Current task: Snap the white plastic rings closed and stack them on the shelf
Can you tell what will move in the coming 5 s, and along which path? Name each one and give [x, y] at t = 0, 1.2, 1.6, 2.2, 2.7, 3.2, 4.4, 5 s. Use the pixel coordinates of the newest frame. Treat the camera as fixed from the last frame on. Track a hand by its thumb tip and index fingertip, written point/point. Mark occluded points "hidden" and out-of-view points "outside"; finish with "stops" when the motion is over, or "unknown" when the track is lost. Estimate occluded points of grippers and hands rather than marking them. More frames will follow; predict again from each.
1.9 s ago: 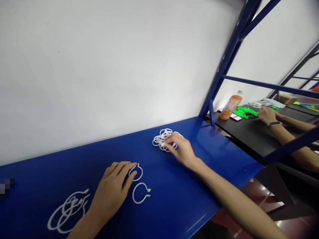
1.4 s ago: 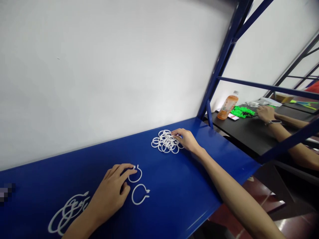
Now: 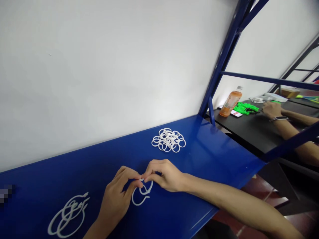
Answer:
white plastic snap ring: [146, 186] [175, 138] hidden hidden hidden hidden hidden hidden
white plastic snap ring: [140, 195] [140, 195] [140, 194] [139, 177] [145, 181] [146, 194] [174, 140] hidden
left hand: [139, 177]/[139, 182] [141, 186]/[141, 173] [144, 196]/[147, 182] [141, 179]/[144, 172] [141, 179]/[144, 177] [139, 182]/[141, 190] [135, 175]/[133, 181] [133, 175]/[133, 177]
right hand: [144, 179]/[144, 183] [169, 139]/[168, 138] [172, 136]/[170, 136] [146, 183]/[144, 175] [147, 174]/[146, 174] [148, 188]/[147, 189] [171, 137]/[171, 138] [171, 138]/[170, 139]

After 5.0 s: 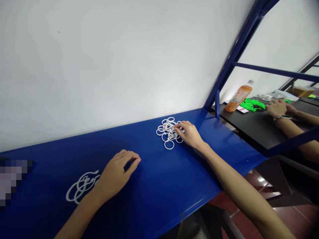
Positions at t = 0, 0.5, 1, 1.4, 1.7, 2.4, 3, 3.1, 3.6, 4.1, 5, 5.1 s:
white plastic snap ring: hidden hidden [100, 158] [117, 162] [136, 163] [149, 151] [146, 156] [148, 161] [148, 172] [148, 175] [144, 164] [144, 164]
white plastic snap ring: hidden hidden [94, 162] [115, 156] [129, 156] [125, 162] [123, 165] stops
left hand: [139, 159]/[139, 161] [101, 170]/[100, 165] [105, 152]/[103, 151] [113, 150]/[108, 149] [125, 152]/[120, 152] [125, 153]/[126, 153] [140, 160]/[140, 158] [141, 159]/[140, 159] [145, 166]/[144, 169] [144, 167]/[147, 169] [136, 159]/[136, 158] [137, 159]/[137, 159]
right hand: [175, 128]/[174, 130] [173, 129]/[173, 131] [171, 132]/[170, 133] [167, 136]/[167, 137] [156, 152]/[155, 149] [153, 150]/[150, 145] [146, 168]/[145, 156] [147, 166]/[144, 161] [148, 167]/[147, 169] [148, 169]/[147, 170] [147, 174]/[147, 167] [148, 176]/[147, 167]

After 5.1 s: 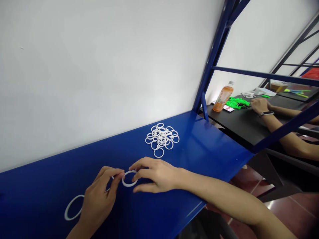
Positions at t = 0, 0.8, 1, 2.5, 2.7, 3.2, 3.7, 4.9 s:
white plastic snap ring: [130, 179] [162, 138] hidden hidden hidden hidden hidden hidden
white plastic snap ring: [105, 184] [105, 184] [103, 186] [129, 191] [127, 194] [131, 163] [153, 143] hidden
white plastic snap ring: [75, 208] [75, 208] [75, 208] [75, 208] [75, 208] [81, 203] [86, 199] [133, 184]
left hand: [122, 174]/[122, 175] [118, 180]/[108, 162] [115, 182]/[108, 167] [128, 177]/[129, 183] [128, 177]/[128, 184] [113, 168]/[112, 160] [91, 185]/[84, 191] [129, 177]/[128, 177]
right hand: [133, 193]/[133, 182] [160, 141]/[157, 139] [159, 141]/[156, 138] [135, 183]/[135, 186] [134, 183]/[133, 186] [140, 166]/[138, 167] [151, 146]/[152, 146] [134, 181]/[131, 180]

